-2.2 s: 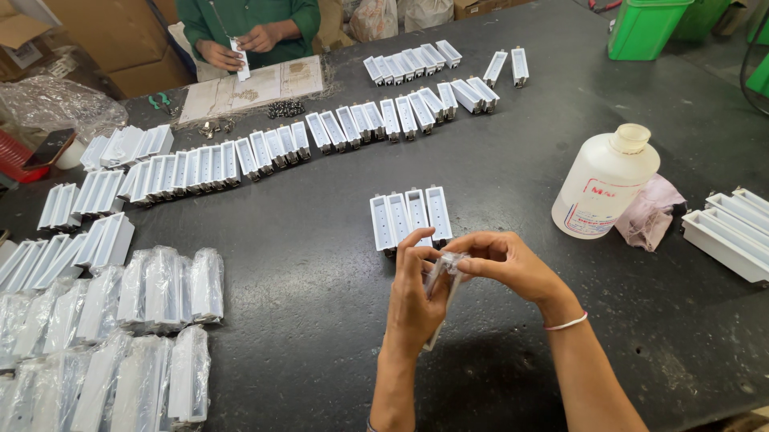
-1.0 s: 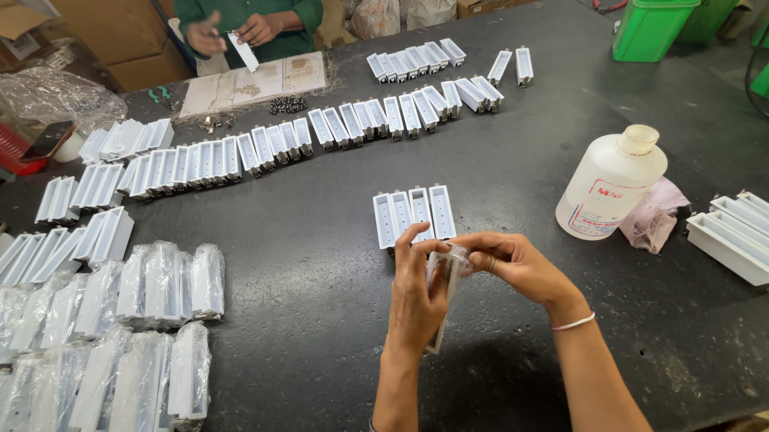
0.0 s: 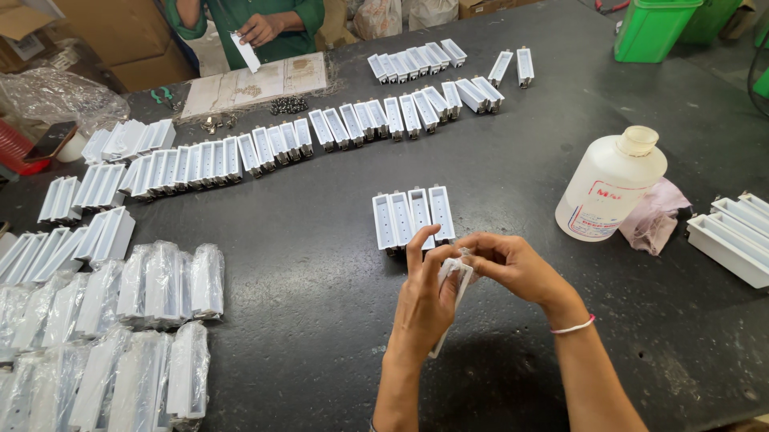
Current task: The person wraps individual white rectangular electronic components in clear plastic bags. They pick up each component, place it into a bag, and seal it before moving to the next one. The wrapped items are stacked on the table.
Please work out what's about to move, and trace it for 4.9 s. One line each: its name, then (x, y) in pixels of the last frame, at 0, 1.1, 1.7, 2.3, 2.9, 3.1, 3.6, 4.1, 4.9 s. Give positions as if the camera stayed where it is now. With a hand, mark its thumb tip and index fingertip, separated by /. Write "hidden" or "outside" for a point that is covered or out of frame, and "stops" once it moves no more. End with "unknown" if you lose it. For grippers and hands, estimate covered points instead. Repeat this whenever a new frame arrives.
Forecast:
white rectangular component in clear wrap: (449, 302) (435, 287) (294, 235) (200, 260) stops
left hand: (459, 271)/(453, 250) (440, 262)/(416, 233) (314, 243)/(273, 235) (195, 250)/(162, 229) outside outside outside outside outside
right hand: (465, 263)/(453, 254) (450, 251)/(443, 239) (446, 234)/(439, 217) (448, 236)/(444, 223) (453, 222)/(449, 223) (423, 239)/(418, 247) outside outside outside

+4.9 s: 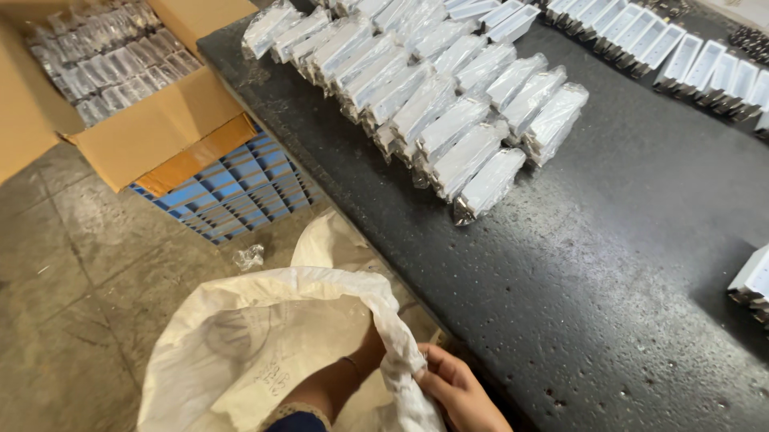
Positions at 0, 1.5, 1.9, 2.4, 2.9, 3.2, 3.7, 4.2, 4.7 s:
cream cloth sack: (276, 354) (352, 316) (353, 330) (353, 305) (353, 304) (351, 305) (355, 314) (353, 330) (346, 350)
bunch of clear plastic bags: hidden hidden hidden hidden (350, 329) (330, 341) (331, 326) (337, 317) (328, 341)
left hand: (406, 356)/(402, 303) (378, 274)/(385, 270) (373, 287)/(381, 278) (430, 281)/(430, 254) (348, 305)/(335, 277) (327, 312)/(304, 286) (320, 316)/(304, 325) (323, 296)/(318, 312) (309, 321)/(266, 324)
right hand: (415, 372)/(401, 354) (429, 356)/(433, 322) (411, 372)/(416, 348) (393, 368)/(398, 349) (398, 338)/(419, 295) (401, 335)/(424, 293) (403, 338)/(424, 302) (408, 321)/(418, 302) (407, 324)/(416, 305)

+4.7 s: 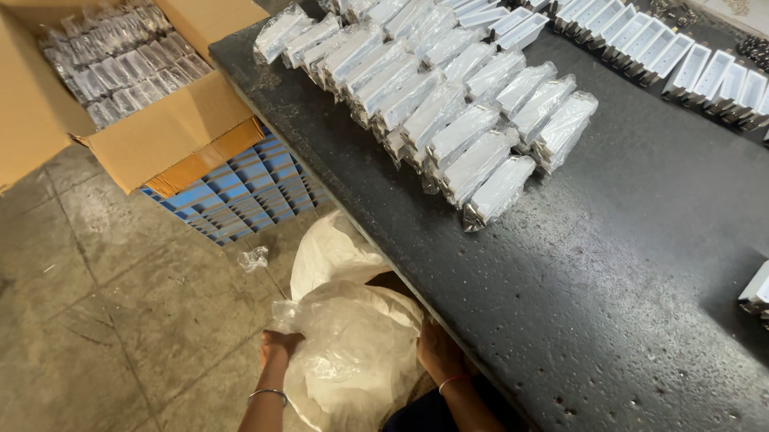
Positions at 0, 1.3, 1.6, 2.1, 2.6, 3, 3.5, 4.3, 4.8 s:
bunch of clear plastic bags: (334, 346) (723, 266) (728, 358) (688, 314) (696, 328) (682, 308) (738, 402) (761, 417) (760, 417)
left hand: (315, 325)/(272, 328) (735, 302)/(752, 288) outside (768, 315)/(764, 308) outside (762, 329)/(762, 331) outside outside outside
right hand: (413, 330)/(422, 311) outside outside outside outside outside outside outside outside

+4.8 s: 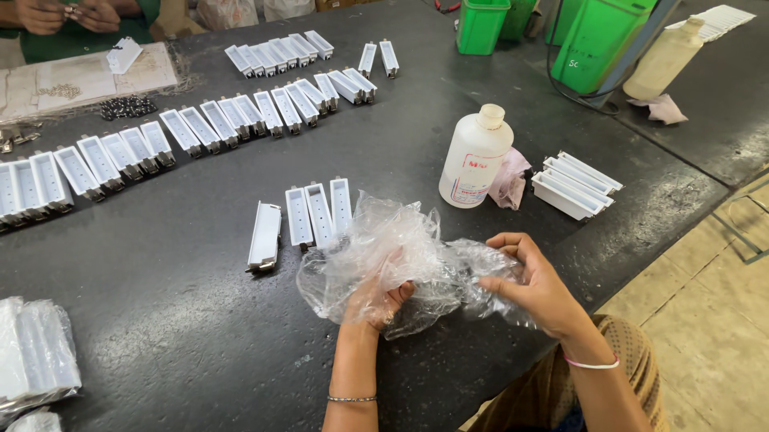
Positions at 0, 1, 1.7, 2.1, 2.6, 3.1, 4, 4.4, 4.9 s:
bunch of clear plastic bags: (379, 262) (382, 265) (392, 285) (351, 296) (403, 264) (397, 270) (419, 252) (416, 229) (418, 248)
single clear plastic bag: hidden hidden hidden hidden hidden hidden hidden (458, 328) (484, 333)
left hand: (392, 254)/(397, 247) (389, 253)/(399, 250) (396, 272)/(410, 268) (345, 272)/(363, 262) (399, 253)/(413, 252) (392, 254)/(407, 250) (384, 242)/(393, 259) (392, 247)/(395, 236) (373, 242)/(390, 237)
right hand: (490, 274)/(492, 247) (493, 227)/(488, 228) (433, 267)/(443, 252) (431, 254)/(445, 255) (446, 248)/(450, 253) (452, 248)/(453, 242) (483, 223)/(481, 217) (431, 219)/(438, 212) (462, 225)/(465, 215)

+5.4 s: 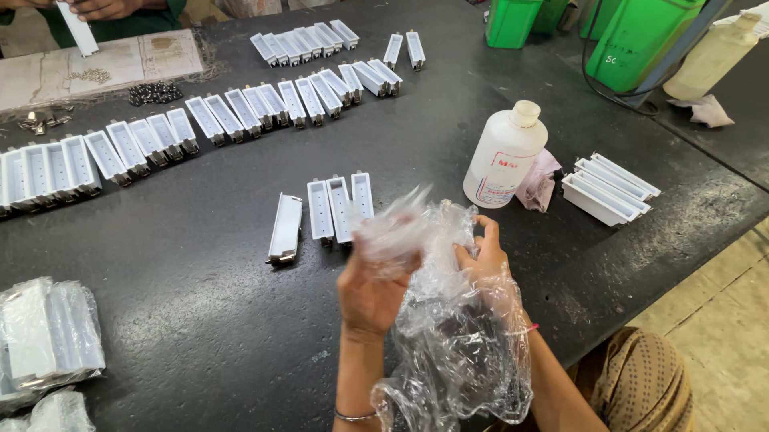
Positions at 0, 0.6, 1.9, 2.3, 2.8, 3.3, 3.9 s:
bunch of clear plastic bags: (421, 242) (434, 242) (444, 249) (437, 251) (444, 255) stops
single clear plastic bag: (418, 386) (418, 386) (418, 386) (418, 386) (418, 386) (418, 386) (439, 338)
single clear plastic bag: (487, 346) (494, 341) (492, 326) (519, 321) (599, 338) outside (547, 375)
left hand: (368, 236)/(387, 229) (390, 232)/(403, 228) (416, 246)/(421, 243) (454, 281)/(422, 240) (451, 292)/(417, 242) (451, 291)/(418, 241) (456, 295)/(418, 237)
right hand: (455, 247)/(478, 222) (466, 236)/(483, 216) (459, 229)/(462, 220) (453, 269)/(447, 236) (678, 251)/(598, 224) (583, 401)/(567, 371) (582, 371)/(569, 354)

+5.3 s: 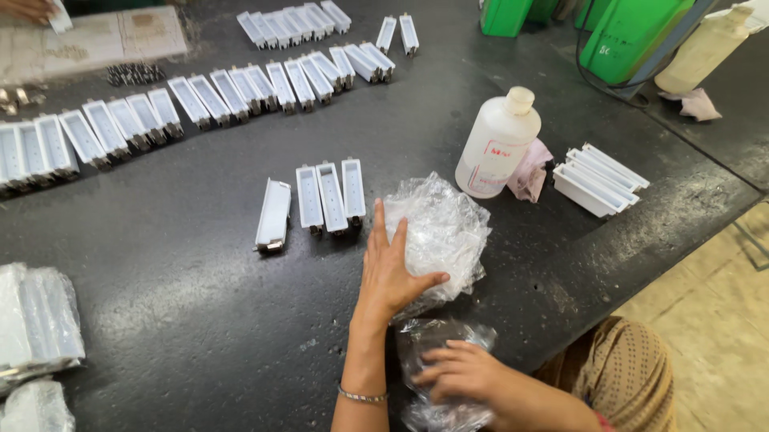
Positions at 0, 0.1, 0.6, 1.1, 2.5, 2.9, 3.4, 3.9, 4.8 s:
bunch of clear plastic bags: (437, 238) (434, 238) (436, 241) (437, 240) (489, 198) stops
single clear plastic bag: (447, 366) (474, 359) (541, 91) (554, 47) (513, 98) (530, 94) (581, 73) (371, 232) (337, 261)
white plastic bottle with red writing: (497, 144) (497, 144) (497, 145) (502, 106) (508, 146) (518, 148) stops
left hand: (448, 281)/(401, 219) (448, 282)/(401, 221) (435, 251)/(408, 229) (446, 258)/(412, 229) (459, 225)/(455, 183) (425, 249)/(412, 204) (319, 240)/(309, 221) (339, 239)/(327, 224) (295, 237)/(276, 236)
right hand: (461, 430)/(430, 398) (476, 383)/(459, 363) (515, 97)/(548, 74) (519, 53)/(551, 47) (499, 106)/(531, 95) (508, 106)/(543, 90) (551, 49)/(563, 61) (384, 176)/(347, 185) (359, 211)/(368, 227)

